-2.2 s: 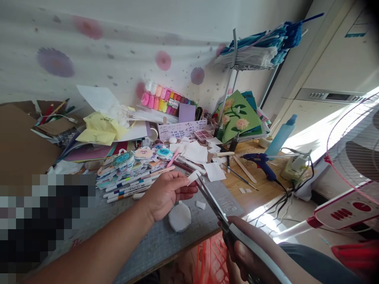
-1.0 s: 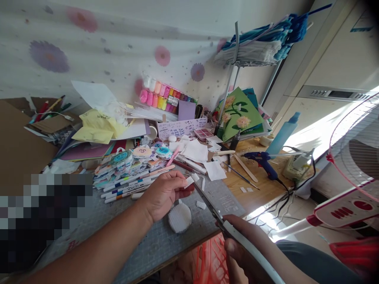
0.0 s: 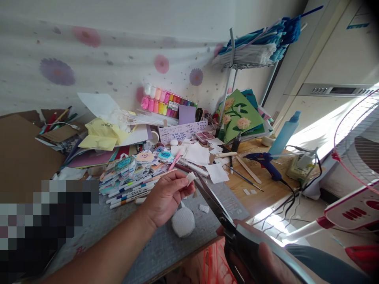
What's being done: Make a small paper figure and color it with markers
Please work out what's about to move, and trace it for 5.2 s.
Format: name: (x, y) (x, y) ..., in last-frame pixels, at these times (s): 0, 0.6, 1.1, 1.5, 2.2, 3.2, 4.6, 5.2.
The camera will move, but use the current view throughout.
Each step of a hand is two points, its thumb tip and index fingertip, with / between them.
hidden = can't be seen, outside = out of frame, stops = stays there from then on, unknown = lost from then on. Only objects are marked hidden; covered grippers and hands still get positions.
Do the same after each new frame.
large silver scissors: (229, 225) (238, 206) (225, 177) (209, 169) (213, 174) stops
blue hot glue gun: (263, 162) (263, 162) (263, 162) (263, 162) (263, 162) (263, 162) (247, 176) (224, 187)
round white paper figure with loop: (183, 222) (183, 222) (183, 222) (183, 222) (183, 222) (184, 220) (174, 192) (175, 195)
small white paper rectangle: (191, 177) (181, 178) (180, 175) (175, 231) (165, 264) hidden (162, 236) (162, 236)
left hand: (193, 181)/(186, 182) (185, 179)/(179, 181) (181, 177)/(177, 182) (174, 221)/(167, 241) (160, 239)/(163, 240) (183, 230)/(177, 201) (175, 192)/(171, 188) (177, 196)/(170, 193)
right hand: (259, 244)/(221, 236) (241, 214)/(226, 211) (231, 189)/(229, 172) (209, 184)/(205, 178) (216, 227)/(219, 231) (199, 222)/(189, 205) (232, 183)/(229, 176) (213, 197)/(210, 195)

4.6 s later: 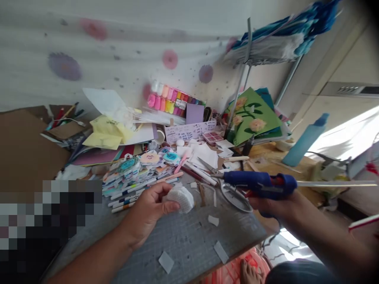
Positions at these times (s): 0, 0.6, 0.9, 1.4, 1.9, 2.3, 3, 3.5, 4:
blue hot glue gun: (264, 186) (236, 197) (240, 204) (260, 207) (247, 209) (250, 217) (288, 160) (279, 164) (279, 166)
round white paper figure with loop: (179, 200) (181, 204) (181, 205) (174, 194) (175, 200) (177, 203) (171, 191) stops
left hand: (181, 202)/(177, 196) (184, 207)/(176, 201) (183, 209)/(175, 202) (173, 195)/(174, 190) (172, 202)/(174, 193) (174, 207)/(173, 193) (172, 189)/(170, 180) (174, 188)/(171, 176) (170, 185)/(169, 179)
right hand: (248, 196)/(243, 186) (226, 211)/(222, 209) (228, 210)/(238, 217) (238, 211)/(232, 206) (227, 216)/(226, 217) (233, 219)/(236, 222) (279, 167)/(275, 169) (275, 165)/(274, 163) (292, 172)/(295, 169)

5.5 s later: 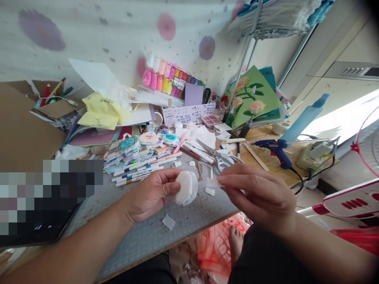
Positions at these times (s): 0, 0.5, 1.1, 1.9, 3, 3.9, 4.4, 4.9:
round white paper figure with loop: (186, 188) (186, 199) (185, 206) (186, 195) (178, 171) (183, 173) (184, 176) (186, 180)
small white paper rectangle: (169, 222) (169, 222) (169, 222) (169, 222) (202, 176) (199, 172) (196, 174) (195, 176)
small white paper rectangle: (211, 183) (198, 188) (198, 193) (198, 185) (192, 176) hidden hidden hidden
left hand: (183, 185)/(192, 175) (182, 197)/(194, 182) (182, 201)/(194, 189) (182, 191)/(187, 180) (175, 173)/(174, 165) (182, 179)/(178, 172) (182, 181)/(178, 174) (183, 183)/(180, 177)
right hand: (225, 188)/(216, 186) (212, 198)/(198, 196) (214, 204)/(196, 202) (233, 199)/(216, 192) (206, 178)/(201, 176) (198, 174)/(196, 175) (194, 175)/(191, 176) (200, 174)/(196, 174)

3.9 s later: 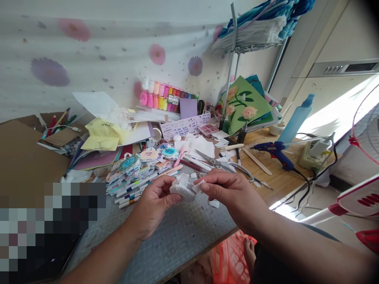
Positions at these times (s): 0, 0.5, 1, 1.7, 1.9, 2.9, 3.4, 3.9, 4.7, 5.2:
round white paper figure with loop: (184, 188) (184, 190) (187, 194) (171, 182) (176, 182) (193, 208) (193, 213) (194, 212) (192, 211) (185, 211)
thin blue paintbrush: (256, 179) (256, 179) (256, 179) (256, 179) (256, 179) (273, 183) (249, 183) (251, 183) (274, 182) hidden
small white paper rectangle: (198, 185) (195, 187) (195, 190) (170, 200) (173, 202) hidden hidden hidden (187, 223) hidden
left hand: (183, 194)/(179, 187) (183, 196)/(179, 189) (184, 198)/(181, 191) (172, 182)/(171, 173) (174, 183)/(173, 174) (194, 214)/(196, 201) (197, 217)/(200, 206) (199, 218)/(199, 208) (191, 211)/(191, 202) (193, 213)/(188, 205)
right hand: (197, 188)/(195, 189) (194, 188)/(192, 190) (199, 187)/(196, 187) (254, 167)/(250, 169) (255, 178)/(246, 172) (246, 194)/(232, 191) (218, 196)/(210, 202) (224, 197)/(216, 201) (242, 192)/(230, 195) unknown

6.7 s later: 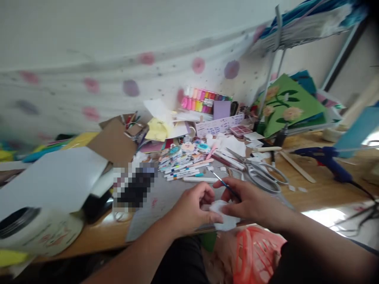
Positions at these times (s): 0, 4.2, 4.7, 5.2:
round white paper figure with loop: (223, 215) (195, 174) (199, 177) (202, 179)
thin blue paintbrush: (224, 184) hidden (241, 178) (240, 178)
small white paper rectangle: hidden (191, 184) (196, 187) (200, 190)
small white paper rectangle: hidden (200, 184) (205, 188) (209, 189)
left hand: (222, 220)/(211, 200) (196, 167)/(197, 170) (199, 172)/(201, 172) (201, 173)/(202, 173)

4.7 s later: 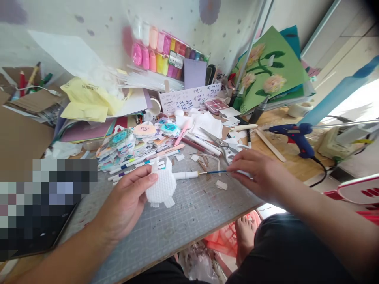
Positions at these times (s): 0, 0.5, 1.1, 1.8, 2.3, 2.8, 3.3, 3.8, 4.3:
blue hot glue gun: (294, 134) (294, 134) (294, 134) (294, 134) (324, 121) (274, 173) (257, 191) (263, 213) (254, 160)
round white paper figure with loop: (160, 185) (166, 186) (189, 205) hidden hidden (178, 182) (180, 186) (178, 184) (193, 210)
small white paper rectangle: (155, 204) (161, 206) (188, 234) hidden hidden hidden hidden hidden hidden
small white paper rectangle: (169, 202) (176, 202) (198, 235) hidden hidden (188, 202) (192, 208) (191, 204) hidden
small curled white paper scrap: (221, 185) (222, 187) (215, 179) (202, 198) (202, 198) (202, 198) (202, 198) (202, 198) hidden
left hand: (160, 176)/(163, 175) (163, 179)/(166, 174) (191, 184)/(203, 174) unknown
right hand: (234, 170)/(228, 175) (227, 185)/(227, 190) (225, 184)/(222, 189) (305, 142)/(310, 148) (313, 126)/(307, 130) (254, 193)/(249, 178) (240, 202)/(247, 207) (251, 214)/(248, 211) (234, 178)/(228, 166)

